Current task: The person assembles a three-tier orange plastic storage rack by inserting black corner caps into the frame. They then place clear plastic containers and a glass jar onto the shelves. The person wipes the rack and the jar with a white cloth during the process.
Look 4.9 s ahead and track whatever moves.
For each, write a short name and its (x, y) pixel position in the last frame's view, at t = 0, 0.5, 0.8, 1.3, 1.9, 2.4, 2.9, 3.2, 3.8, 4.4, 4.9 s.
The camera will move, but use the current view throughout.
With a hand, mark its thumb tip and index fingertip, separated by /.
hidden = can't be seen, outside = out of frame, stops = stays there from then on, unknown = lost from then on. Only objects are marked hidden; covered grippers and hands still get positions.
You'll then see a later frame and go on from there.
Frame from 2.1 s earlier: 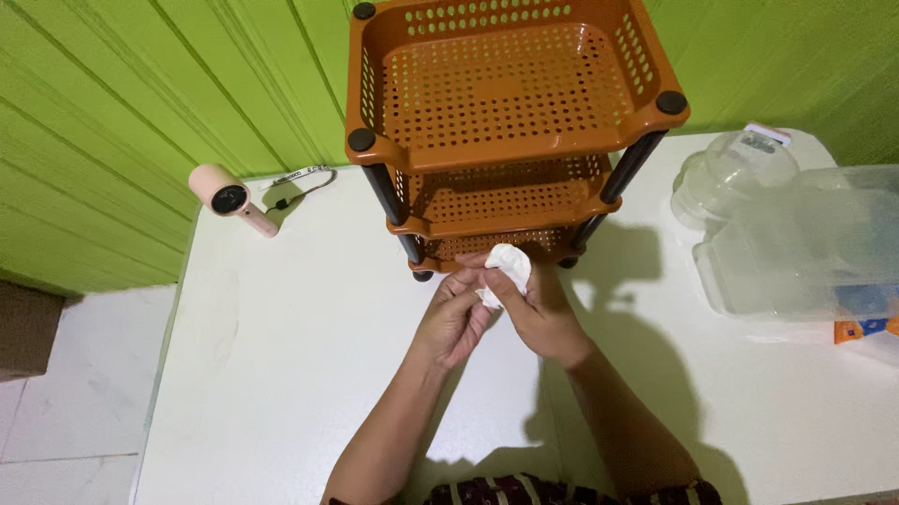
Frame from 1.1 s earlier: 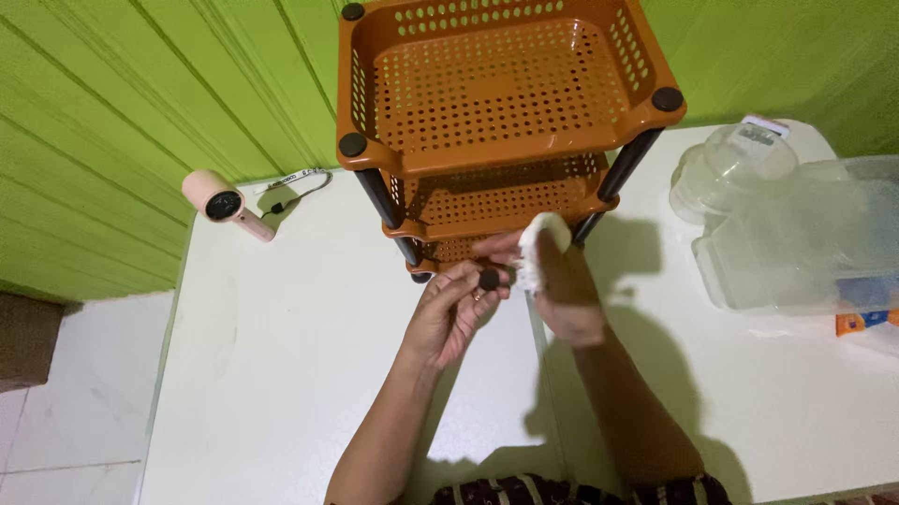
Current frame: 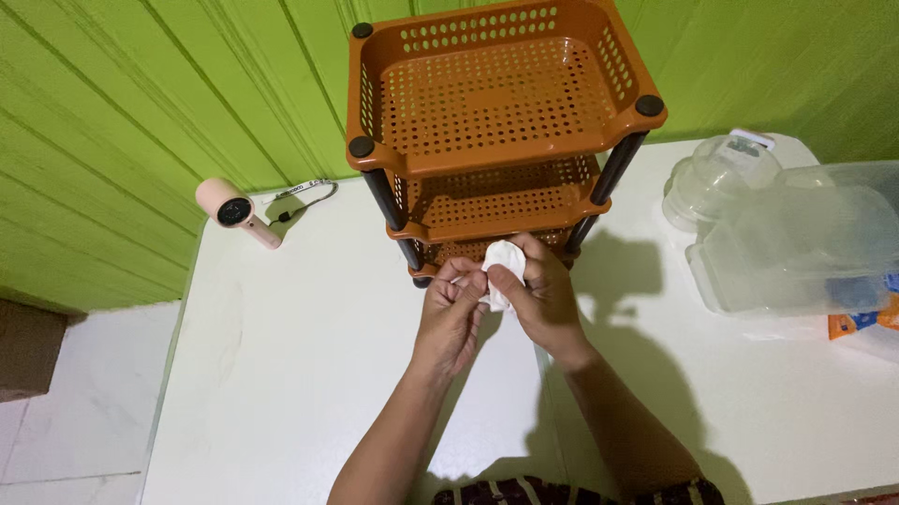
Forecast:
left hand: (479, 273)/(480, 268) (467, 270)/(471, 257) (462, 272)/(460, 262) (476, 291)/(471, 272) (484, 289)/(480, 264) (486, 289)/(481, 267) (486, 287)/(470, 245) (490, 290)/(461, 243) (495, 292)/(462, 245) (489, 286)/(454, 245) (490, 286)/(457, 245)
right hand: (491, 270)/(490, 267) (497, 284)/(495, 266) (493, 286)/(477, 269) (482, 281)/(481, 287) (489, 270)/(488, 262) (505, 264)/(502, 260) (500, 268)/(495, 260) (489, 274)/(486, 267) (488, 273)/(489, 263) (493, 271)/(493, 253) (487, 277)/(490, 275)

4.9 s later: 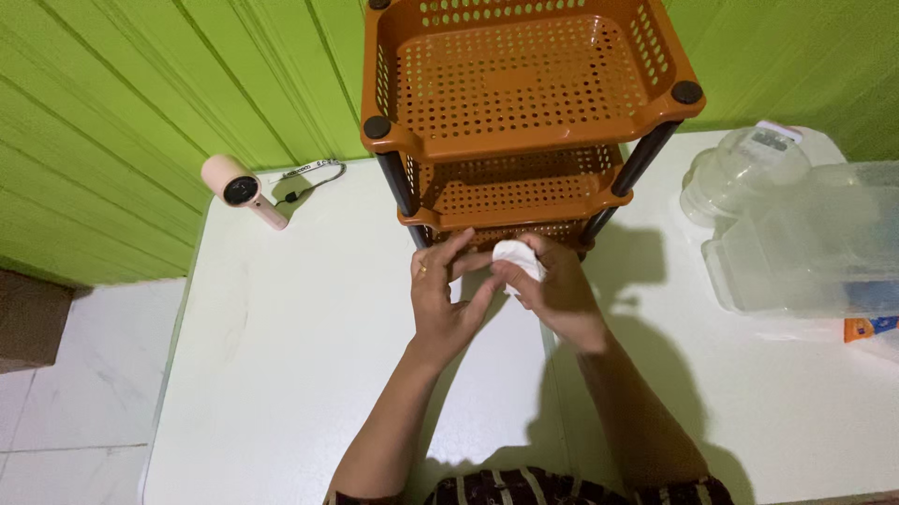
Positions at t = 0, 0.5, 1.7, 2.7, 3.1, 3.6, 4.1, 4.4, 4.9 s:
white cloth wipe: (517, 262) (523, 254) (516, 253) (518, 256) (577, 305) (591, 318) stops
black corner cap: hidden hidden hidden hidden hidden (679, 246) (759, 18) outside outside
left hand: (499, 275)/(467, 232) (507, 279)/(473, 234) (500, 269)/(496, 242) (500, 277)/(472, 233) (508, 281)/(504, 260) (687, 272)/(688, 242) (670, 103)/(659, 60) (601, 42)/(592, 18) (606, 76)/(601, 58)
right hand: (495, 266)/(499, 264) (504, 259)/(501, 256) (504, 253)/(497, 241) (510, 253)/(501, 252) (571, 308)/(580, 298) (690, 243)/(676, 215) (782, 26)/(779, 3) outside outside

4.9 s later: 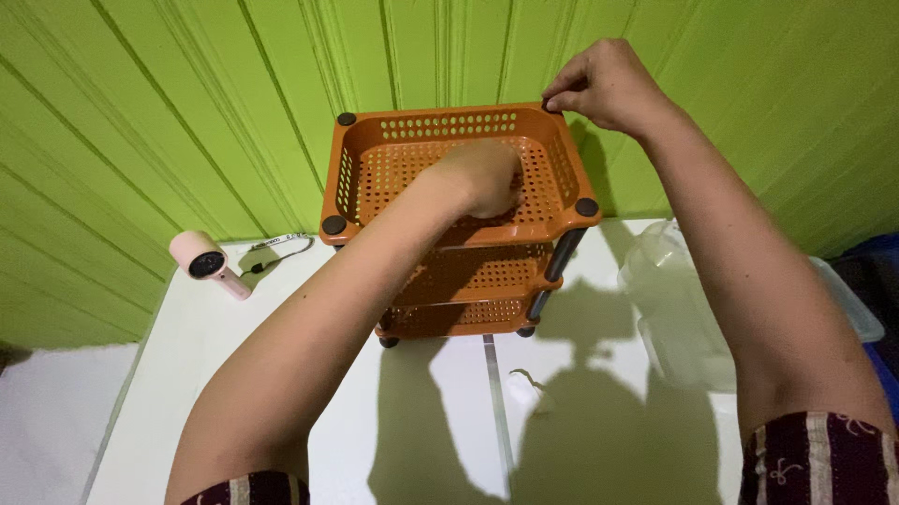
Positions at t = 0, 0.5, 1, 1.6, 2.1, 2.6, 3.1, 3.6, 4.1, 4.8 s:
left hand: (515, 198)/(513, 183) (516, 135)/(511, 127) (545, 88)/(516, 101) (543, 100)/(519, 115) (537, 93)/(513, 110) (473, 88)/(463, 100) (349, 221)/(337, 202) (373, 231)/(381, 226) (382, 331)/(376, 309) (383, 325)/(382, 324)
right hand: (553, 107)/(549, 93) (552, 93)/(551, 92) (555, 88)/(554, 124) (548, 92)/(535, 109) (562, 78)/(556, 111) (580, 122)/(564, 139) (560, 201)/(554, 194) (537, 221)/(526, 206) (537, 317)/(536, 293) (521, 315)/(521, 308)

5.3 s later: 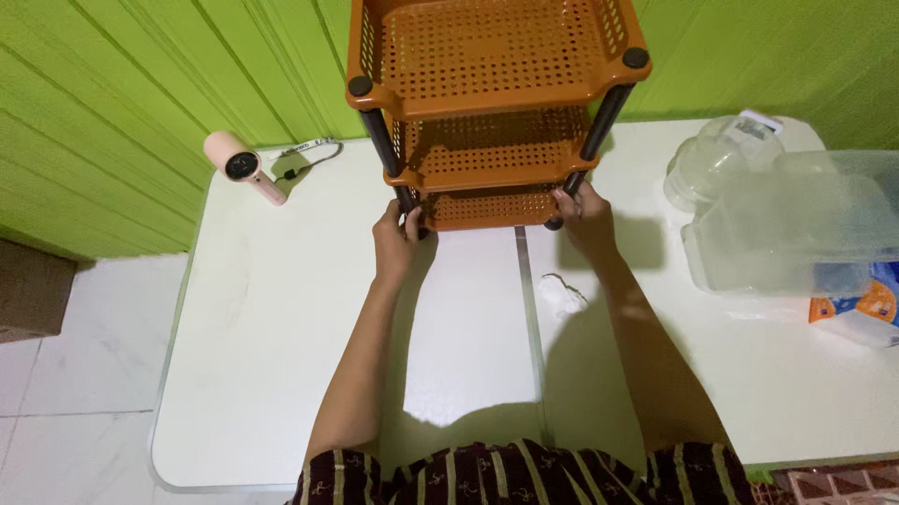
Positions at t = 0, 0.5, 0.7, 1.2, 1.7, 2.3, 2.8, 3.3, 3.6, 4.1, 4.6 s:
clear shallow rectangular container: (816, 212) (816, 212) (816, 212) (816, 212) (816, 212) (816, 212) (858, 184) (831, 187) (643, 239) (656, 239) (666, 240)
clear rectangular container: hidden hidden hidden hidden hidden hidden hidden hidden (846, 205) (846, 205) (819, 206)
left hand: (414, 209)/(413, 207) (438, 223)/(410, 199) (436, 223)/(415, 204) (408, 151)/(381, 125) (399, 137)/(388, 119) (592, 211)/(585, 191) (756, 202)/(750, 184) (733, 185)/(727, 165) (596, 239)/(591, 216) (613, 255)/(604, 200) (670, 248)/(671, 224)
right hand: (560, 191)/(561, 185) (554, 223)/(562, 210) (555, 219)/(564, 213) (598, 135)/(609, 111) (587, 124)/(590, 119) (864, 212)/(852, 219) outside outside (708, 269)/(709, 271) (757, 284)/(757, 276) outside

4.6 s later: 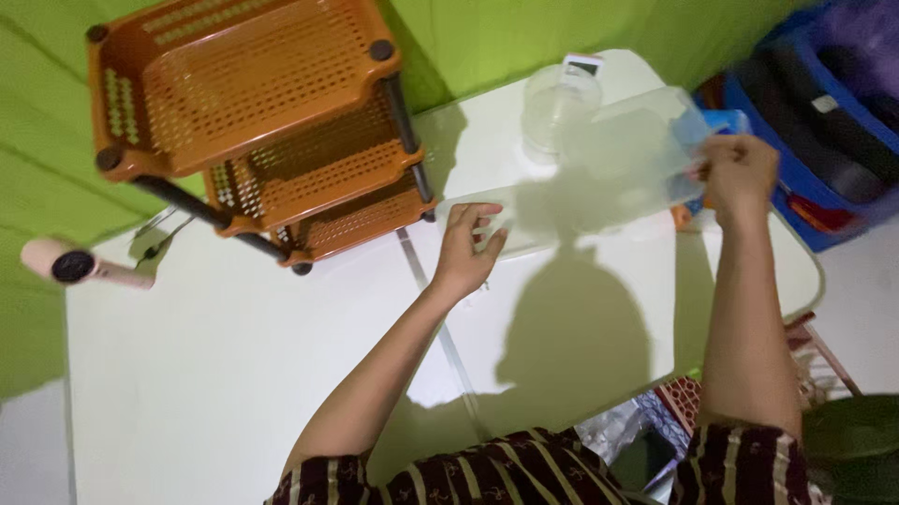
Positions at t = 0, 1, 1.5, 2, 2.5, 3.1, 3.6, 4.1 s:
clear rectangular container: (632, 146) (490, 219) stops
clear deep rectangular container: (618, 182) (618, 182) (621, 177) (652, 180) (438, 19) (191, 60) (169, 67) (124, 85)
left hand: (504, 231)/(499, 208) (526, 204)/(517, 178) (573, 156)/(586, 167) (578, 177)/(596, 185) (67, 36)/outside outside/(76, 39) outside/(91, 46) outside
right hand: (713, 141)/(704, 145) (695, 164)/(711, 154) (688, 183)/(681, 174) (747, 190)/(733, 186) (551, 12)/outside (262, 18)/(254, 21) (260, 26)/(261, 29) (252, 9)/(251, 7)

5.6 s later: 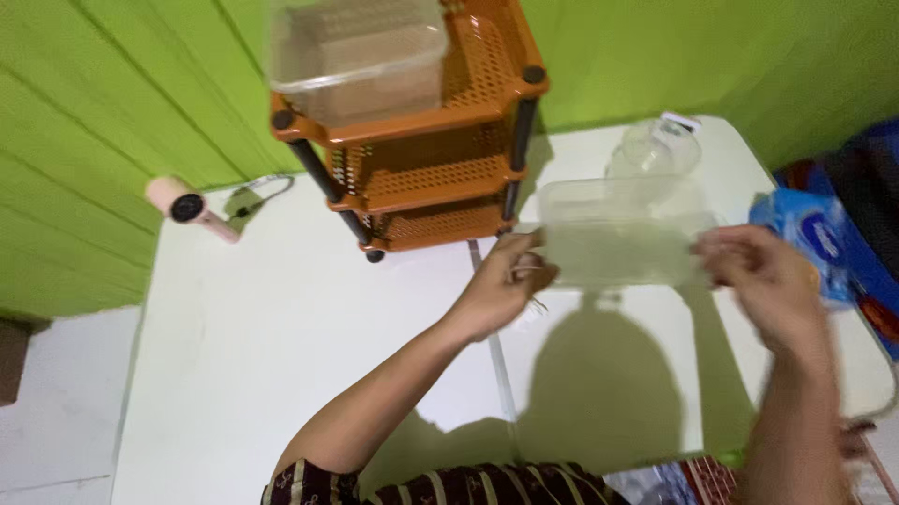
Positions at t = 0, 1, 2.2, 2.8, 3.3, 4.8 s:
clear shallow rectangular container: hidden (573, 265) (573, 265) (573, 265) (573, 265) (425, 192)
clear rectangular container: (624, 231) outside (362, 5) (377, 43) hidden hidden
clear deep rectangular container: (360, 59) (360, 59) (369, 73) (366, 97) stops
left hand: (554, 275)/(550, 241) outside outside/(280, 10) (199, 65)/(186, 22) (473, 286)/(481, 265) (355, 248)/(347, 220)
right hand: (714, 263)/(708, 245) outside (446, 60)/(461, 2) (544, 72)/(554, 35) (679, 238)/(669, 232) (499, 216)/(496, 197)

